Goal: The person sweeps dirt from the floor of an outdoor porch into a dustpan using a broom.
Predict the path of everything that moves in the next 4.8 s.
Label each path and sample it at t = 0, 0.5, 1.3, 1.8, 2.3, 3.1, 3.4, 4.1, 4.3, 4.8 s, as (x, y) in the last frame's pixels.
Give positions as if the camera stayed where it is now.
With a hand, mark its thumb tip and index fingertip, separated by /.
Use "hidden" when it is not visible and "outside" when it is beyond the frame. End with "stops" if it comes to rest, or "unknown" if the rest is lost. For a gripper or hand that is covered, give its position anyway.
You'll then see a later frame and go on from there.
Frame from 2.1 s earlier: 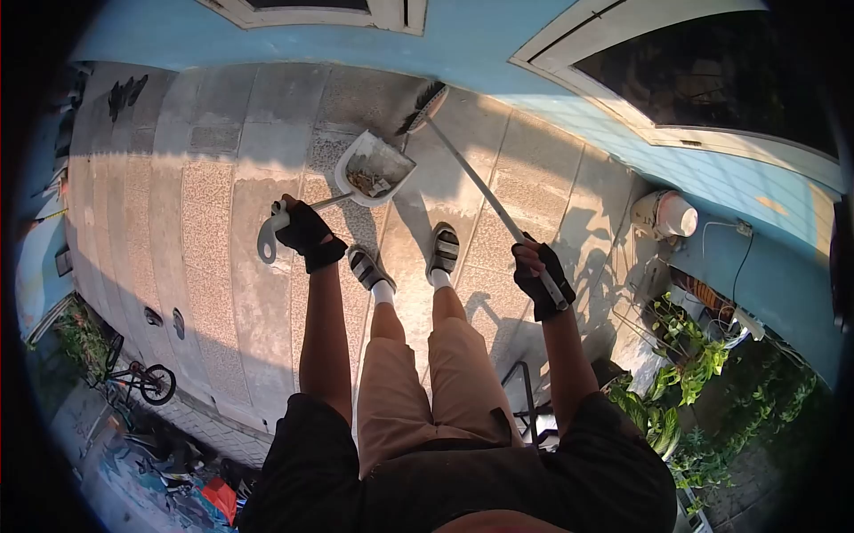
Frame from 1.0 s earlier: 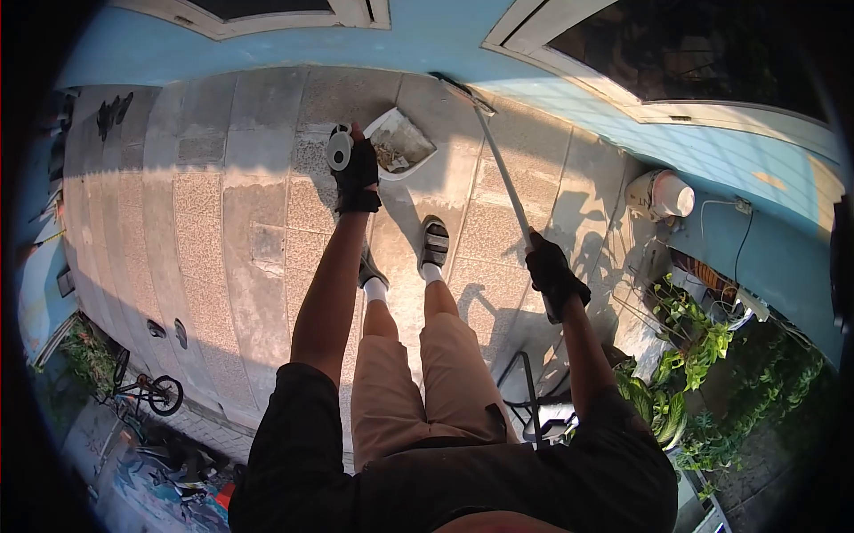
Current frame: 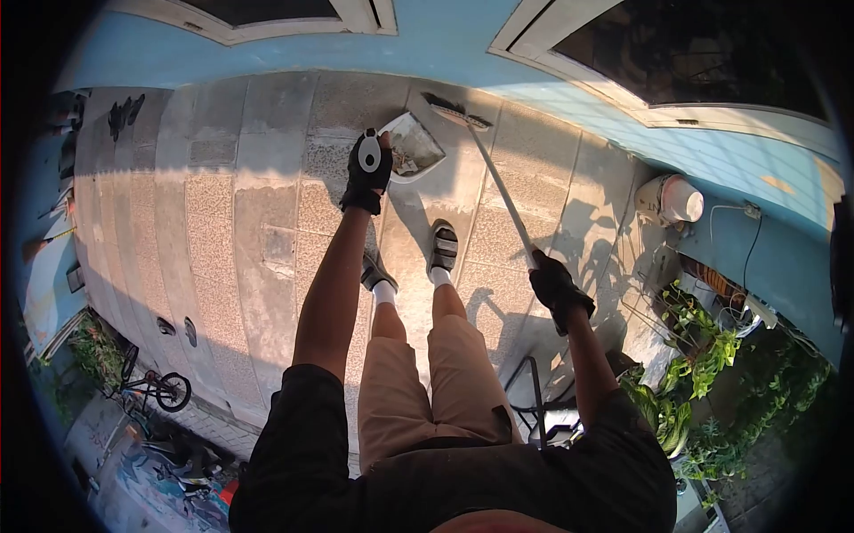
broom with grey handle: (504, 195) (481, 203) (486, 182) (497, 186) (483, 210) (462, 225) (488, 229) (466, 255) (483, 188) (435, 265)
white long-handled dustpan: (408, 148) (408, 154) (408, 153) (407, 158) (405, 162) (407, 169) (404, 178) (384, 190) (370, 199) (363, 208)
left hand: (386, 134)/(383, 141) (388, 143)/(385, 147) (395, 154)/(392, 160) (390, 166)/(386, 171) (387, 171)/(383, 176) (388, 172)/(386, 175) (377, 177)/(372, 184) (354, 205)/(354, 212) (343, 220)/(347, 230) (344, 225)/(347, 232)
right hand: (534, 271)/(533, 249) (518, 277)/(518, 260) (503, 253)/(499, 241) (514, 254)/(515, 236) (510, 285)/(511, 260) (488, 281)/(487, 280) (513, 305)/(509, 289) (510, 327)/(505, 311) (511, 259)/(504, 247) (490, 323)/(484, 312)

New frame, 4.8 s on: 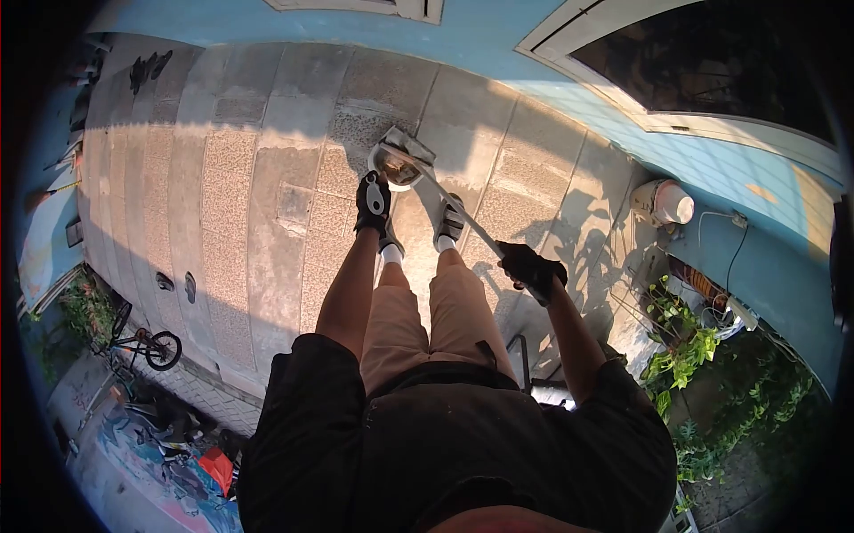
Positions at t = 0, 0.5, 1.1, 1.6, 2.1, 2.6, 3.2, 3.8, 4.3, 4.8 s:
broom with grey handle: (460, 212) (446, 184) (469, 216) (437, 281) (432, 326) (395, 350) (303, 343) (229, 332) (166, 290) (157, 287)
white long-handled dustpan: (400, 161) (396, 163) (384, 195) (340, 246) (321, 275) (311, 275) (252, 266) (194, 243) (157, 202) (146, 192)
left hand: (382, 173)/(383, 181) (388, 187)/(385, 195) (330, 208)/(332, 217) (279, 249)/(283, 253) (263, 259)/(265, 263) (244, 225)/(248, 228) (206, 205)/(208, 214) (146, 182)/(150, 186) (132, 150)/(136, 152) (123, 136)/(128, 139)
right hand: (504, 265)/(497, 257) (472, 224)/(466, 218) (505, 302)/(508, 277) (450, 353)/(452, 344) (432, 384)/(435, 371) (383, 394)/(385, 388) (286, 388)/(294, 374) (225, 365)/(227, 360) (161, 318)/(164, 317) (151, 310)/(153, 307)

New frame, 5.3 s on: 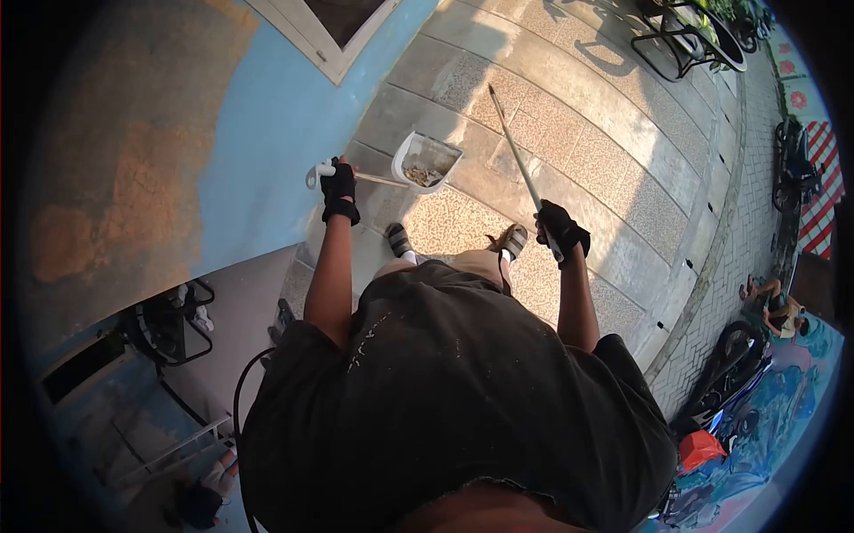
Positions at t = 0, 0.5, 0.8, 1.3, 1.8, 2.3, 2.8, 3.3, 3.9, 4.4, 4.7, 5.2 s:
broom with grey handle: (520, 163) (452, 154) (430, 119) (444, 133) (430, 136) (428, 127) (404, 117) (391, 111) (420, 75) (422, 109) (410, 98) (406, 127)
white long-handled dustpan: (424, 163) (361, 161) (362, 134) (371, 128) (385, 129) (379, 125) (367, 127) (356, 132) (353, 131) (343, 128) (333, 145) (319, 153)
left hand: (339, 154)/(345, 162) (316, 171)/(321, 179) (320, 166)/(327, 174) (332, 169)/(341, 174) (337, 167)/(346, 173) (343, 162)/(350, 170) (343, 162)/(349, 169) (343, 165)/(347, 172) (344, 165)/(349, 171) (323, 181)/(332, 185) (307, 201)/(315, 205) (291, 210)/(300, 212)
right hand: (540, 211)/(540, 216) (475, 196)/(474, 207) (447, 147)/(452, 148) (451, 173)/(458, 163) (424, 163)/(424, 162) (420, 157)/(422, 154) (400, 143)/(400, 142) (391, 134)/(390, 140) (423, 101)/(425, 107) (446, 125)/(445, 119) (423, 124)/(425, 123) (432, 161)/(433, 149)

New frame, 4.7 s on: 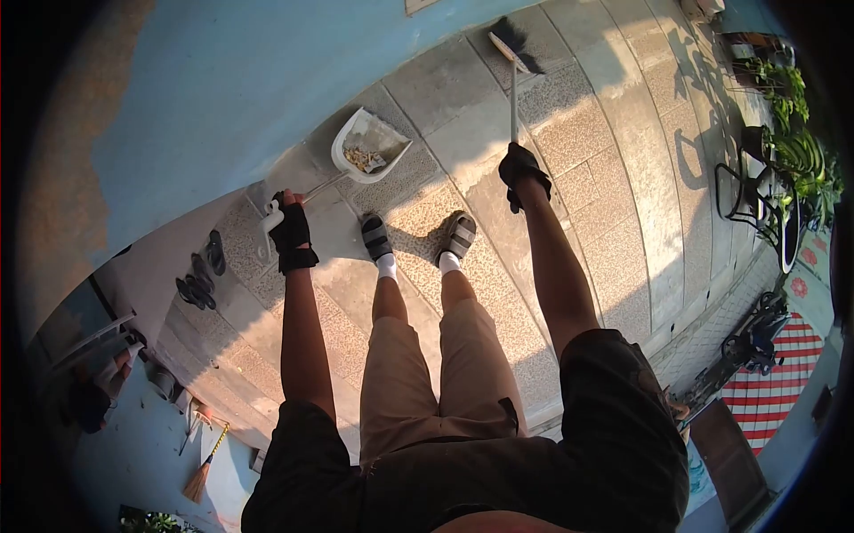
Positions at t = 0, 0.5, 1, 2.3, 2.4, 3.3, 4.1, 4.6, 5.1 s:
broom with grey handle: (514, 113) (493, 167) (453, 125) (507, 166) (513, 137) (467, 150) (510, 267) (458, 299) (489, 323)
white long-handled dustpan: (368, 147) (356, 139) (359, 142) (345, 149) stops
left hand: (286, 191)/(297, 199) (259, 190)/(271, 195) (284, 181)/(294, 190) (257, 198)/(256, 195) (254, 195)/(254, 194) (364, 244)/(353, 231) (293, 505)/outside (455, 325)/(443, 325) (480, 354)/(477, 356)
right hand: (511, 165)/(511, 160) (503, 251)/(509, 223) (461, 158)/(455, 176) (503, 258)/(516, 230) (505, 208)/(515, 184) (471, 221)/(478, 192) (481, 360)/(498, 338) (431, 346)/(435, 345) (443, 384)/(448, 375)

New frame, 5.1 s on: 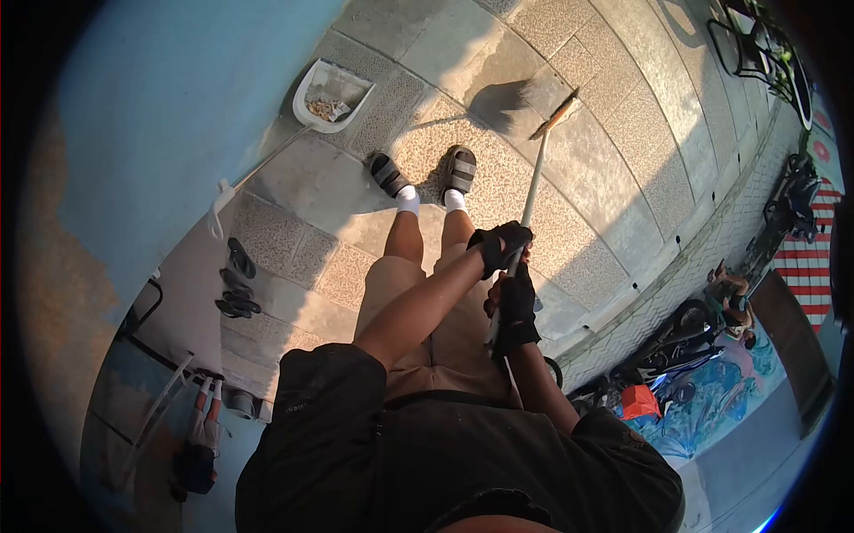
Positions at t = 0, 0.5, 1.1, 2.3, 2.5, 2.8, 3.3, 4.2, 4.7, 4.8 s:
broom with grey handle: (531, 197) (458, 174) (515, 167) (460, 142) (508, 192) (441, 171) (401, 130) (412, 82) (464, 97) (455, 99)
left hand: (533, 236)/(531, 240) (470, 208)/(469, 214) (511, 190)/(506, 203) (468, 179)/(463, 189) (506, 214)/(501, 224) (443, 198)/(441, 206) (422, 172)/(423, 182) (448, 96)/(452, 103) (509, 113)/(505, 118) (482, 105)/(485, 107)
right hand: (502, 276)/(505, 265) (461, 264)/(457, 250) (489, 240)/(494, 233) (443, 257)/(444, 251) (474, 258)/(473, 263) (414, 256)/(418, 241) (412, 259)/(424, 217) (496, 181)/(489, 146) (505, 138)/(503, 108) (485, 132)/(488, 95)

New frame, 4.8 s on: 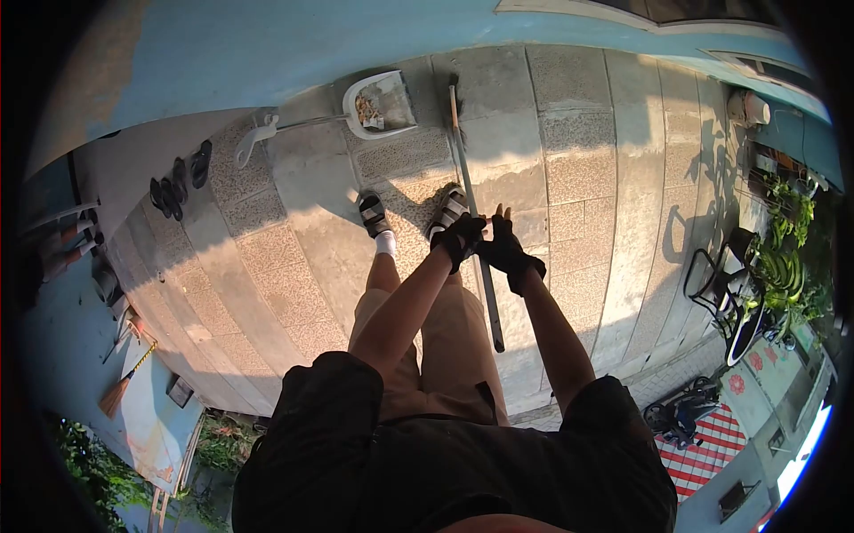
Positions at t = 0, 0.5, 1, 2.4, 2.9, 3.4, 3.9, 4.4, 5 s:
broom with grey handle: (471, 197) (469, 191) (465, 175) (451, 186) (483, 162) (476, 166) (536, 194) (479, 125) (511, 129)
white long-handled dustpan: (378, 107) (378, 107) (378, 107) (364, 119) (340, 151) (360, 131) (383, 121) (392, 101) (422, 88)
left hand: (485, 217)/(485, 218) (480, 203)/(480, 206) (394, 176)/(389, 174) (276, 162)/(279, 164) (270, 180)/(275, 184) (283, 164)/(287, 166) (324, 131)/(321, 134) (351, 69)/(342, 74) (423, 47)/(413, 46)
right hand: (474, 240)/(495, 214) (483, 231)/(480, 239) (470, 217)/(473, 199) (479, 206)/(486, 224) (501, 172)/(501, 189) (494, 171)/(495, 186) (544, 232)/(536, 223) (459, 159)/(461, 158) (497, 158)/(500, 152)

